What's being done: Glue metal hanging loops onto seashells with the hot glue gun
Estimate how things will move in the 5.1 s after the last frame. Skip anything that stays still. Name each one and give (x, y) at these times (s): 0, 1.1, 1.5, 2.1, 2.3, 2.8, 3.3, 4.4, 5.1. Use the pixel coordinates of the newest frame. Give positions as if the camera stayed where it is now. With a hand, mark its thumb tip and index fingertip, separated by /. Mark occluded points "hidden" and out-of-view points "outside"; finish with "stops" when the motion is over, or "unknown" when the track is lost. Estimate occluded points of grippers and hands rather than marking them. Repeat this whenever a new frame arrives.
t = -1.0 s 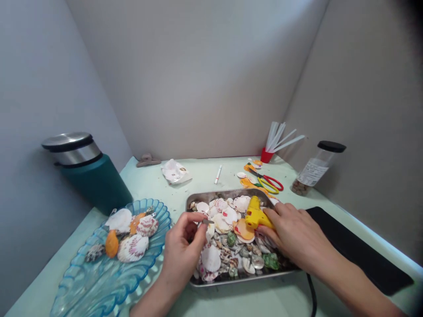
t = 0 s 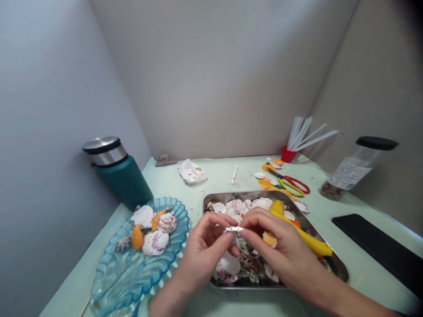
small silver metal clip with round base: (233, 229) (239, 230) (239, 231) (237, 229) (238, 230) (238, 233) (239, 233) (242, 231) (243, 234)
left hand: (235, 232)/(229, 231) (240, 239)/(236, 227) (240, 240)/(238, 230) (239, 237)/(234, 226) (240, 238)/(235, 227) (240, 242)/(237, 232) (239, 240)/(239, 226) (228, 233)/(239, 225) (223, 234)/(239, 225)
right hand: (243, 230)/(245, 239) (244, 225)/(256, 244) (242, 225)/(255, 244) (250, 225)/(249, 229) (251, 227)/(245, 231) (249, 229)/(247, 238) (250, 230)/(248, 237) (254, 232)/(253, 239) (259, 236)/(256, 243)

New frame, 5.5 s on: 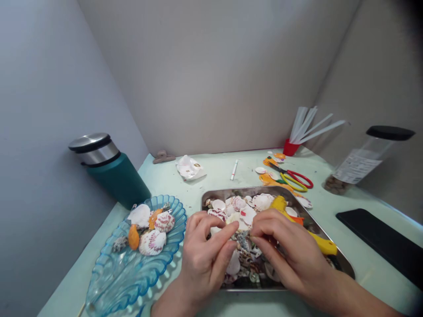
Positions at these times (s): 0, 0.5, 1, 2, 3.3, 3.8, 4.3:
small silver metal clip with round base: (243, 237) (243, 238) (241, 238) (240, 236) (246, 229) stops
left hand: (227, 241)/(240, 224) (203, 210)/(222, 211) (201, 211)/(219, 207) (197, 209)/(220, 209) (231, 238)/(236, 224) unknown
right hand: (259, 238)/(256, 245) (258, 239)/(255, 246) (257, 240)/(254, 246) (256, 234)/(254, 242) (261, 229)/(259, 235) stops

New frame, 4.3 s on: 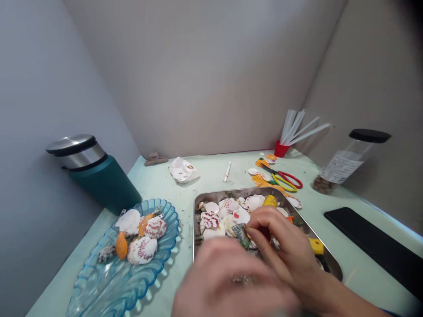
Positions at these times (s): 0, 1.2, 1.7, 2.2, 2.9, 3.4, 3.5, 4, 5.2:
small silver metal clip with round base: (239, 231) (248, 236) (246, 238) (243, 239) (241, 244) (240, 241) (239, 241) (236, 246) (233, 240)
left hand: (236, 255)/(246, 250) (202, 251)/(211, 239) (212, 250)/(221, 229) (210, 244)/(219, 226) (204, 234)/(211, 213) (204, 235)/(213, 217) (205, 236)/(213, 219) (205, 237)/(212, 220) (237, 250)/(237, 229)
right hand: (253, 230)/(252, 236) (260, 231)/(260, 239) (258, 234)/(258, 242) (255, 235)/(254, 243) (254, 239)/(253, 249) (251, 235)/(249, 245) (249, 236)/(248, 245) (244, 239)/(245, 247) (244, 234)/(244, 244)

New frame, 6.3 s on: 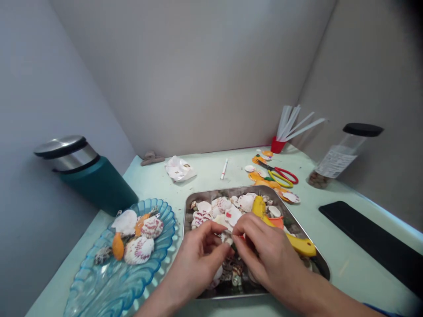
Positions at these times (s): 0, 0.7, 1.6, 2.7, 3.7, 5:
red and yellow scissors: (277, 173) (277, 173) (277, 173) (277, 173) (278, 172) (229, 241)
small silver metal clip with round base: (227, 237) (226, 239) (223, 238) (226, 235) (218, 237) hidden
left hand: (232, 244)/(230, 237) (230, 246)/(230, 239) (225, 240)/(229, 238) (223, 238)/(227, 236) (224, 241)/(224, 214) (220, 244)/(227, 216)
right hand: (240, 235)/(238, 244) (239, 234)/(237, 243) (236, 240)/(233, 247) (248, 233)/(245, 238) (278, 173)/(272, 164) (246, 253)/(225, 231)

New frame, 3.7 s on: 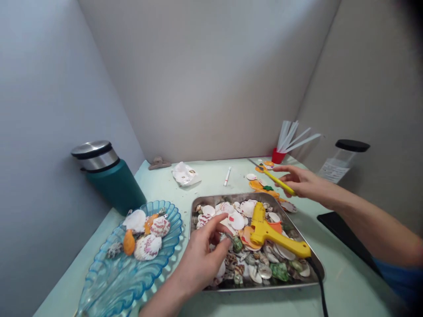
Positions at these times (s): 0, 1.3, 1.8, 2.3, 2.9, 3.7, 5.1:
red and yellow scissors: (278, 180) (234, 237) (233, 238) (233, 239) (232, 239) (231, 240) (284, 187)
left hand: (228, 239)/(228, 216) (224, 242)/(231, 217) (223, 242)/(229, 217) (224, 241)/(226, 214) (223, 242)/(228, 220) (220, 241)/(230, 225) (228, 235)/(231, 231)
right hand: (278, 181)/(272, 173) (248, 250)/(229, 229) (246, 251)/(228, 230) (247, 251)/(228, 232) (245, 250)/(225, 230) (243, 252)/(225, 235) (242, 230)/(237, 228)

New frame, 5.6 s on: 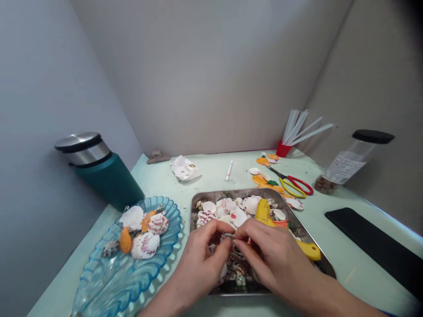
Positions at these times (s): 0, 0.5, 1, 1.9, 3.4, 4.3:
small silver metal clip with round base: (228, 237) (228, 237) (229, 235) (228, 233) (230, 226) (230, 227)
left hand: (229, 238)/(235, 236) (229, 240)/(236, 239) (230, 237)/(236, 235) (227, 236)/(235, 234) (231, 227)/(235, 226) (231, 226)/(233, 226)
right hand: (242, 240)/(241, 250) (242, 241)/(242, 253) (242, 242)/(240, 250) (243, 240)/(239, 249) (242, 232)/(239, 239) (243, 233)/(241, 240)

